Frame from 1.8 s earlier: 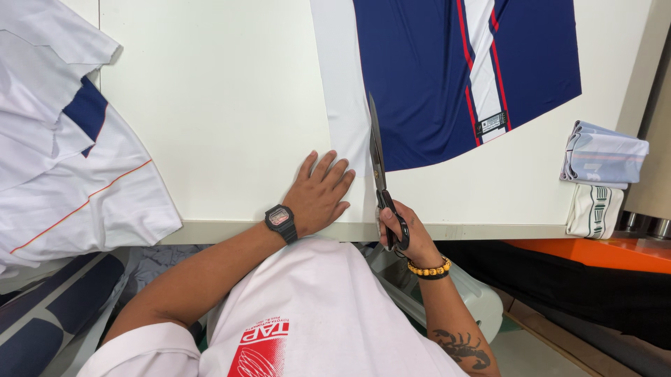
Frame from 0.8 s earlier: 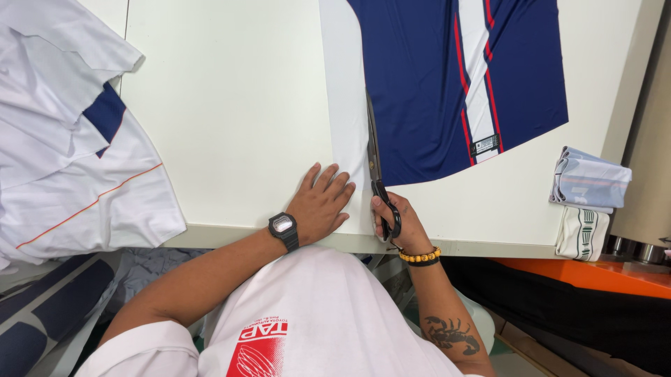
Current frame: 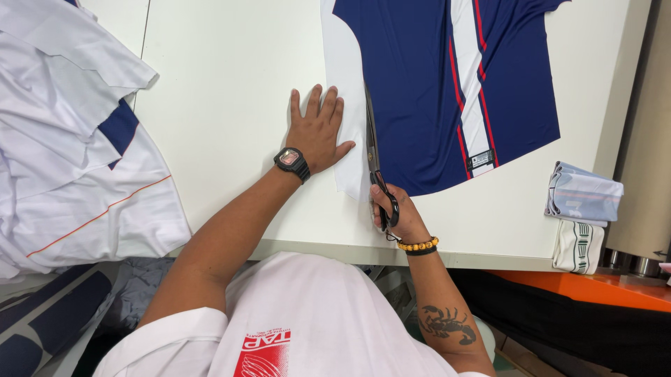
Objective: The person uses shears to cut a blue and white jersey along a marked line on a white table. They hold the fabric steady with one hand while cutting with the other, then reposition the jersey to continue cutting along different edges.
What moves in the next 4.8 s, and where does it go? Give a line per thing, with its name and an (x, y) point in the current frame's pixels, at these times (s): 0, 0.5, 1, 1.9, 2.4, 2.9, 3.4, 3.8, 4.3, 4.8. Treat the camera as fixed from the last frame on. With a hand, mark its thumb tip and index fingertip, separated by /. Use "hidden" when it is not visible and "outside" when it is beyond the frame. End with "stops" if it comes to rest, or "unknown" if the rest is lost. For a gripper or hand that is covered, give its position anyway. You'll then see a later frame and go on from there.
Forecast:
black-handled fabric shears: (374, 163) (374, 144) (371, 139) (376, 124) (387, 121) (392, 105) (399, 102) (402, 96) (400, 89) (399, 91)
navy jersey panel with white and red stripe: (453, 79) (453, 79) (453, 79) (453, 79) (453, 79) (453, 79) (473, 70) (474, 42) (446, 11) (430, 6)
left hand: (350, 144)/(338, 101) (348, 143)/(336, 100) (347, 143)/(334, 100) (348, 144)/(335, 99) (348, 144)/(334, 100) (354, 145)/(339, 102) (355, 146)/(341, 104) (352, 145)/(338, 102) (356, 100)/(343, 67) (356, 104)/(342, 69)
right hand: (373, 184)/(374, 204) (380, 161)/(375, 183) (376, 154)/(376, 177) (379, 142)/(384, 163) (394, 135)/(397, 157) (399, 118)/(402, 140) (404, 120)/(413, 140) (409, 116)/(422, 132) stops

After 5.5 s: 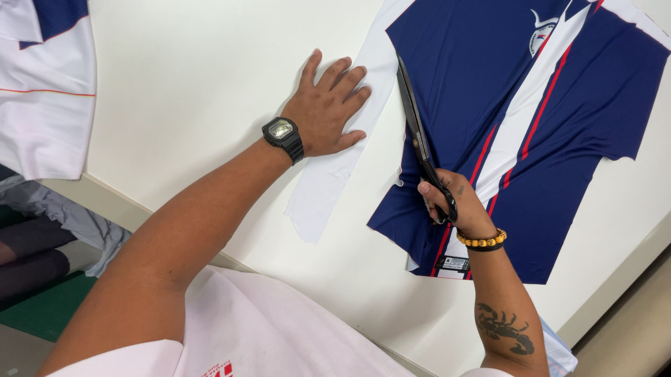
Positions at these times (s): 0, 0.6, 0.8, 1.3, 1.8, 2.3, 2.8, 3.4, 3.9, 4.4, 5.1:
black-handled fabric shears: (421, 150) (421, 126) (421, 124) (428, 122) (432, 117) (435, 117) (442, 114) (442, 109) (452, 104) (475, 232) (461, 293)
navy jersey panel with white and red stripe: (514, 131) (512, 131) (512, 131) (514, 128) (516, 125) (519, 125) (522, 126) (523, 125) (556, 105) (578, 126) (541, 176)
right hand: (417, 182)/(424, 194) (433, 157)/(430, 177) (428, 156)/(427, 175) (433, 157)/(442, 171) (444, 154)/(454, 169) (446, 151)/(458, 165) (453, 153)/(464, 161) (463, 147)/(468, 161) (454, 162)/(465, 162) (472, 278)/(489, 270) (429, 324)/(456, 312)

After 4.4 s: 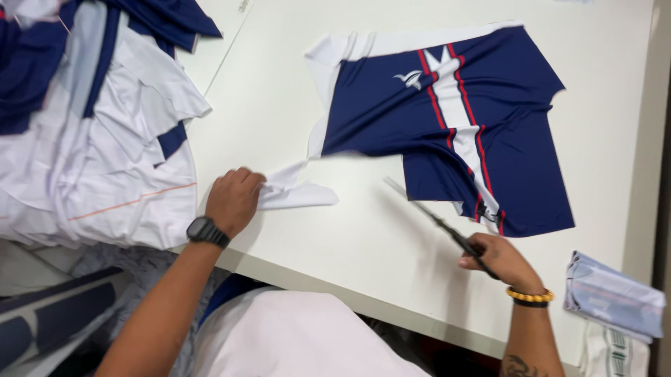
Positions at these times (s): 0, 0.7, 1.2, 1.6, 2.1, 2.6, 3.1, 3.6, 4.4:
black-handled fabric shears: (445, 227) (457, 283) (441, 260) (360, 297) (332, 272) (330, 256) (329, 254) (327, 255) (324, 236)
navy jersey panel with white and red stripe: (451, 126) (458, 165) (463, 178) (450, 188) (424, 198) (411, 191) (410, 193) (407, 192) (402, 188)
left hand: (260, 185)/(265, 181) (256, 231)/(249, 216) (296, 127)/(289, 96) (314, 227)/(324, 207) (312, 208)/(316, 201) (310, 205)/(309, 205) (308, 206)/(306, 206) (306, 206)/(302, 206) (299, 210)/(295, 212)
right hand: (455, 263)/(468, 254) (440, 318)/(460, 303) (416, 282)/(446, 277) (355, 332)/(349, 331) (326, 304)/(324, 313) (332, 291)/(326, 301) (332, 287)/(328, 297) (325, 285)/(327, 300) (326, 265)/(323, 281)

